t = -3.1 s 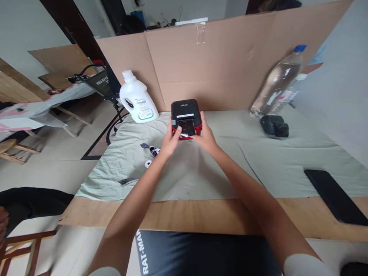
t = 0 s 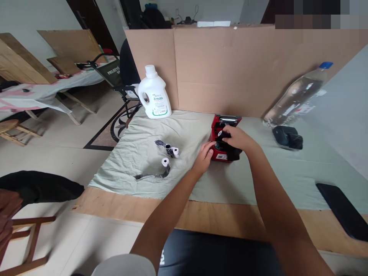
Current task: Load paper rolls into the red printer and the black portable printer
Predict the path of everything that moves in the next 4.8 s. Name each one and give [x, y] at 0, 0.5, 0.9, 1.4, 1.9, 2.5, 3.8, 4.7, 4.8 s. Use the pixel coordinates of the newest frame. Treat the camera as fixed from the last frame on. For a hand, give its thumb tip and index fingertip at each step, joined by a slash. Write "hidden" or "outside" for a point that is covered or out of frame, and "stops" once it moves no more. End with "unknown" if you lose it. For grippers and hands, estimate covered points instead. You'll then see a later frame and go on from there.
white paper roll with black strip: [221, 134] [174, 125] [172, 133] stops
white paper roll with black strip: [166, 163] [166, 163] [166, 163] [165, 165] [197, 140] [224, 136] hidden hidden hidden
left hand: [212, 148]/[216, 143] [215, 152]/[217, 145] [214, 149]/[217, 142] [210, 149]/[216, 141] [210, 144]/[215, 145] [220, 163]/[222, 149] [218, 161]/[227, 157] [218, 153]/[214, 142] [218, 153]/[214, 142]
right hand: [223, 138]/[219, 134] [175, 133]/[174, 129] [171, 136]/[172, 127] [167, 167]/[165, 167] [193, 145]/[196, 144] [225, 137]/[221, 135] unknown

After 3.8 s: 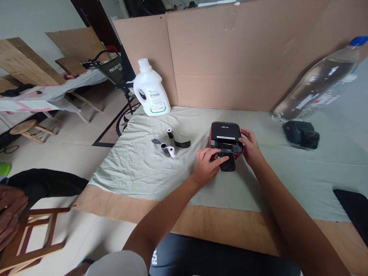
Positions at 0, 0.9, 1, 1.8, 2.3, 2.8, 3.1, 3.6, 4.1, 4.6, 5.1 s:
white paper roll with black strip: [170, 133] [170, 133] [170, 133] [170, 133] [170, 133] [170, 133] [170, 133] [170, 133] [170, 133] [169, 135] [173, 145]
left hand: [216, 162]/[227, 158] [216, 154]/[213, 141] [217, 153]/[213, 141] [216, 149]/[212, 139] [212, 148]/[210, 140] [212, 149]/[210, 140] [213, 150]/[212, 139] [211, 145]/[214, 141] [193, 138]/[192, 132] [165, 138]/[171, 136] [170, 135]/[174, 127]

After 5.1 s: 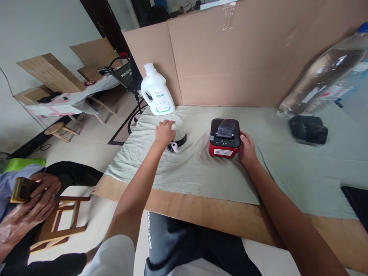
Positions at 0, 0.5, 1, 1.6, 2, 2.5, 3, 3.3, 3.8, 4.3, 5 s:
red printer with black lid: [225, 138] [213, 127] [166, 113] [166, 117] stops
black portable printer: [308, 130] [308, 130] [308, 130] [308, 130] [308, 130] [304, 128] [247, 136] [223, 141] [224, 146] stops
white paper roll with black strip: [176, 141] [169, 135] stops
left hand: [173, 132]/[177, 124] [204, 122]/[205, 125] [158, 110]/[159, 115] [158, 112]/[159, 118] [143, 123]/[144, 122] [226, 169]/[232, 165] [221, 164]/[225, 152] [214, 157]/[216, 144] [215, 158]/[214, 144] [217, 157]/[215, 138] [217, 161]/[215, 140]
right hand: [240, 134]/[237, 131] [214, 145]/[218, 128] [168, 125]/[169, 107] [169, 124]/[169, 115] [218, 135]/[223, 120] [291, 136]/[331, 124] [240, 144]/[264, 130] [216, 148]/[236, 134] [226, 144]/[242, 133] [230, 144]/[231, 133] [231, 145]/[237, 134]

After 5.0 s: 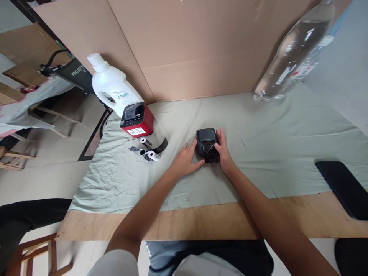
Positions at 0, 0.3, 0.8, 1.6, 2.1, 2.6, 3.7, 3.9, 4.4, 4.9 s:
black portable printer: [207, 144] [208, 146] [207, 146] [205, 148] [205, 149] [204, 148] [199, 146] [201, 147] stops
left hand: [203, 161]/[198, 139] [203, 161]/[198, 138] [203, 161]/[198, 138] [201, 157]/[191, 134] [197, 140]/[195, 138] [198, 144]/[195, 145] [196, 141]/[196, 141] [196, 138]/[199, 133] [199, 134]/[200, 132] [199, 129]/[199, 134]

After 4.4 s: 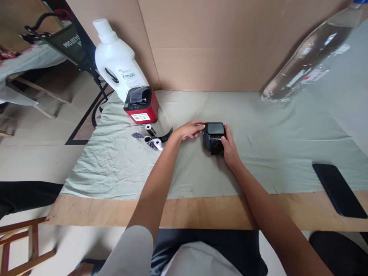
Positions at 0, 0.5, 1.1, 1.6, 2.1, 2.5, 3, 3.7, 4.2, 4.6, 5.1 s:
black portable printer: [214, 138] [215, 136] [212, 133] [212, 135] [213, 134] [213, 130] [213, 131] stops
white paper roll with black strip: [149, 129] [149, 129] [149, 129] [149, 129] [149, 129] [149, 129] [149, 129] [157, 117] [210, 111] [214, 124] [214, 126]
white paper roll with black strip: hidden hidden [213, 130] [214, 128] [217, 124] [133, 132] [125, 145] stops
left hand: [207, 125]/[207, 124] [208, 120]/[207, 126] [201, 111]/[202, 122] [214, 127]/[215, 126] [220, 119]/[220, 112] [142, 129]/[133, 127] [133, 139]/[128, 137] [158, 121]/[158, 114] [213, 107]/[211, 105] [216, 126]/[217, 122] [212, 128]/[214, 126]

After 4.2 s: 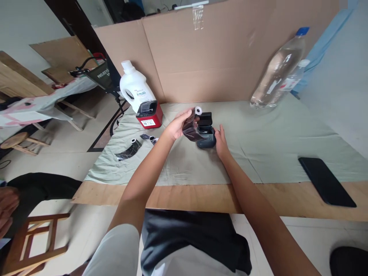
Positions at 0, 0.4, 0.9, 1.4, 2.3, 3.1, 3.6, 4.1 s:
white paper roll with black strip: [196, 113] [206, 127] [207, 129] [206, 130] [204, 132] hidden hidden hidden
left hand: [197, 111]/[199, 110] [208, 129]/[208, 125] [206, 130]/[207, 129] [203, 129]/[204, 127] [206, 150]/[208, 139] [209, 152]/[213, 148] [209, 152]/[213, 148] [198, 147]/[199, 135]
right hand: [216, 130]/[220, 123] [219, 130]/[219, 123] [218, 129]/[219, 124] [217, 129]/[217, 125] [213, 118]/[215, 115] [206, 130]/[207, 123] [201, 122]/[202, 121] [212, 130]/[212, 130]

